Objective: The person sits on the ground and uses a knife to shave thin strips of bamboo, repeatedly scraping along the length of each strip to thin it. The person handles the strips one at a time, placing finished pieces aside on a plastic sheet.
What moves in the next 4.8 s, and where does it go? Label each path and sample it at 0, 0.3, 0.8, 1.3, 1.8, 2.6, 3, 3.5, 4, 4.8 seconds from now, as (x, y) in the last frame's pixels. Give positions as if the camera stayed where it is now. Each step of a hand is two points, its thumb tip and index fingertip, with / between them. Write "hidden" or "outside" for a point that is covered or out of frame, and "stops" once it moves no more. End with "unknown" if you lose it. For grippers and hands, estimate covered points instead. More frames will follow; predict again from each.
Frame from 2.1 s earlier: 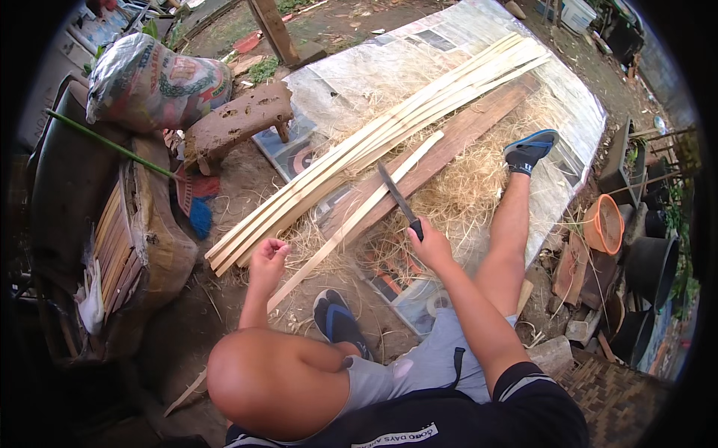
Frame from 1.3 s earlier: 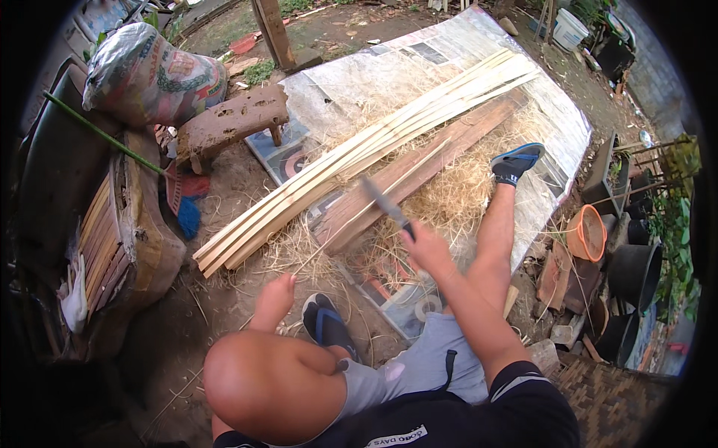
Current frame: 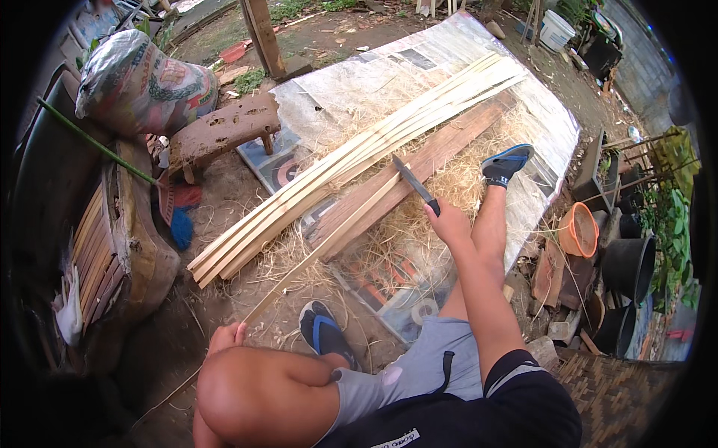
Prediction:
knife with black handle: (417, 186) (374, 227) (344, 245) (451, 188) (416, 191) (351, 248) (339, 257) (332, 257) (350, 248) (378, 226)
long thin bamboo strip: (257, 310) (262, 301) (279, 289) (272, 300) (263, 305) (259, 310) (255, 308) (273, 301) (269, 306) (255, 309)
left hand: (247, 323)/(244, 334) (240, 323)/(235, 338) (292, 289)/(281, 291) (282, 295)/(275, 298) (265, 304)/(260, 320) (252, 306)/(249, 326) (291, 282)/(279, 286) (292, 284)/(288, 289) (284, 294)/(280, 302) (275, 292)/(271, 307)
right hand: (416, 215)/(427, 212) (398, 244)/(406, 232) (361, 267)/(371, 256) (450, 206)/(458, 207) (420, 213)/(428, 218) (378, 263)/(385, 248) (365, 272)/(375, 259) (355, 276)/(364, 262) (376, 267)/(384, 255) (389, 254)/(397, 247)

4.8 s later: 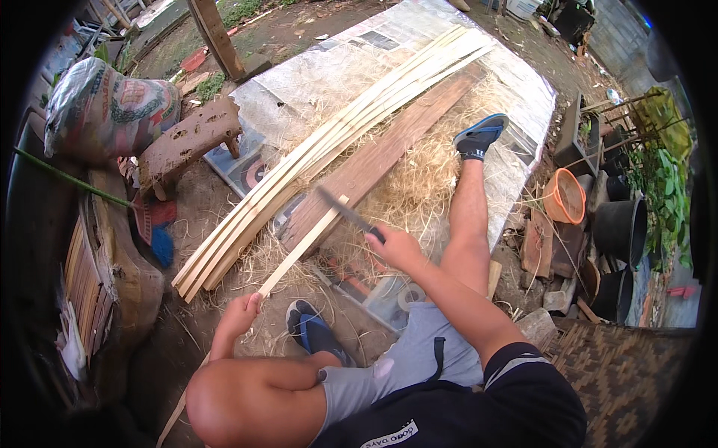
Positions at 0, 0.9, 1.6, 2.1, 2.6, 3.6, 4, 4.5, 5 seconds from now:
knife with black handle: (351, 216) (334, 230) (310, 262) (364, 201) (375, 200) stops
long thin bamboo strip: (241, 315) (244, 309) (250, 310) (236, 324) (191, 338) (163, 345) (166, 343) (163, 358) (163, 358)
left hand: (258, 296)/(257, 311) (273, 279)/(265, 284) (272, 283)/(272, 301) (266, 287)/(268, 300) (249, 301)/(242, 302) (212, 332)/(202, 327) (215, 302)/(207, 299) (190, 275)/(186, 277) (195, 243)/(189, 263)
right hand: (366, 243)/(374, 234) (354, 261)/(359, 242) (340, 276)/(345, 253) (379, 225)/(389, 217) (388, 223)/(393, 214) (387, 223)/(391, 215) (385, 225)/(390, 216) stops

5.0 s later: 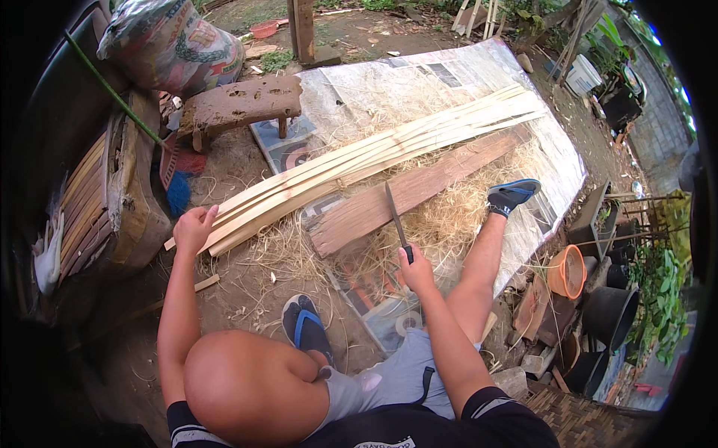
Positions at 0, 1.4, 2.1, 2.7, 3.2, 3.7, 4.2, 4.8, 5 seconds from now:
knife with black handle: (398, 223) (354, 231) (356, 228) (364, 236) (306, 285) (317, 275) (306, 283) (322, 256) (289, 313)
long thin bamboo strip: (361, 158) (412, 191) (415, 183) (418, 191) (416, 191) (420, 190) (419, 193) (418, 192) (424, 189)
left hand: (215, 207)/(201, 224) (402, 198)/(391, 192) (421, 192)/(408, 192) (414, 200)/(413, 200) (419, 194)/(409, 198) (426, 191)/(415, 198) (425, 194)/(411, 201) (420, 196)/(409, 200) (426, 193)/(418, 198)
right hand: (400, 250)/(406, 243) (349, 278)/(352, 264) (359, 285)/(363, 266) (354, 296)/(357, 287) (327, 315)/(332, 302) (339, 306)/(341, 290) (331, 316)/(333, 297) (331, 299)/(335, 292) (321, 326)/(326, 316)

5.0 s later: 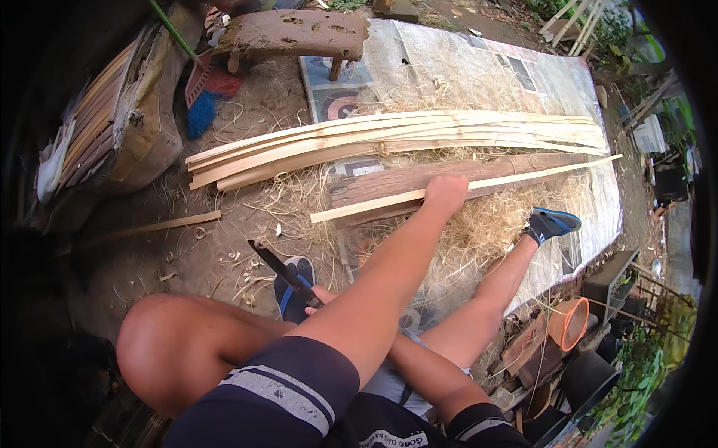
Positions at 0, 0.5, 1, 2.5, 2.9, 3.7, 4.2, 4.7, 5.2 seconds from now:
knife with black handle: (285, 273) (294, 269) (319, 236) (342, 213) (461, 214) (456, 206) (335, 234) (381, 219) (459, 198)
left hand: (469, 191)/(459, 193) (470, 188)/(457, 192) (466, 181)/(451, 183) (457, 192)/(442, 181) (320, 214)/(305, 214) (305, 217)/(299, 229) (305, 227)/(296, 229) (301, 228)/(287, 227) (295, 233)/(287, 249)
right hand: (315, 297)/(323, 287) (319, 304)/(329, 293) (328, 287)/(341, 265) (345, 271)/(355, 254) (460, 251)/(473, 241) (437, 232)/(447, 236) (373, 253)/(388, 248) (391, 251)/(407, 247) (452, 224)/(461, 230)

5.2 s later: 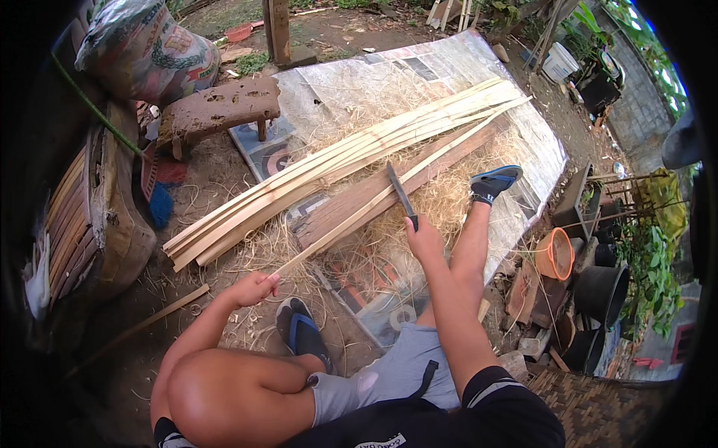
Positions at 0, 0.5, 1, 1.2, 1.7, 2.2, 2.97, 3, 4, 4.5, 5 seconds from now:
knife with black handle: (403, 196) (338, 238) (321, 263) (403, 197) (326, 252) (402, 207) (387, 211) (355, 226) (375, 213) (310, 273) (367, 220)
long thin bamboo strip: (399, 181) (400, 178) (399, 184) (394, 193) (386, 187) (359, 210) (342, 218) (342, 218) (338, 223) (338, 222) (325, 236)
left hand: (278, 278)/(276, 296) (269, 271)/(268, 282) (272, 281)/(262, 286) (263, 283)/(255, 288) (252, 288)/(246, 298) (205, 312)/(199, 331) (254, 290)/(248, 300) (259, 290)/(253, 301) (225, 306)/(224, 325) (256, 291)/(254, 299) (261, 288)/(251, 298)
right hand: (405, 219)/(416, 222) (356, 263)/(367, 258) (353, 274)/(363, 261) (406, 223)/(417, 226) (361, 257)/(373, 250) (403, 228)/(412, 230) (390, 238)/(398, 238) (372, 248)/(382, 246) (379, 239)/(389, 234) (349, 273)/(361, 262) (382, 242)/(392, 238)

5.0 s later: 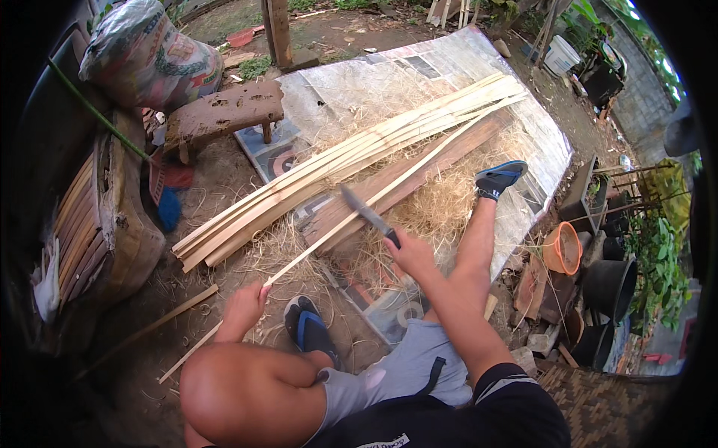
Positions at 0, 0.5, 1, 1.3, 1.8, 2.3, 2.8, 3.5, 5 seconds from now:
knife with black handle: (371, 217) (377, 201) (355, 225) (354, 224) (317, 267) (326, 253) (353, 226) (394, 205) (381, 206)
long thin bamboo strip: (330, 234) (324, 239) (326, 233) (323, 233) (316, 244) (314, 245) (308, 246) (314, 248) (300, 259)
left hand: (268, 287)/(257, 297) (264, 291)/(258, 301) (260, 291)/(255, 308) (258, 288)/(253, 307) (264, 297)/(262, 307) (277, 284)/(267, 287) (250, 297)/(243, 306) (226, 317)/(228, 330) (255, 299)/(252, 315)
right hand: (386, 239)/(397, 235) (384, 224)/(397, 222) (368, 247)/(379, 244) (364, 250)/(376, 246) (354, 267)/(364, 255) (348, 274)/(357, 260) (367, 250)/(378, 245) (401, 229)/(411, 224) (389, 231)/(398, 229)

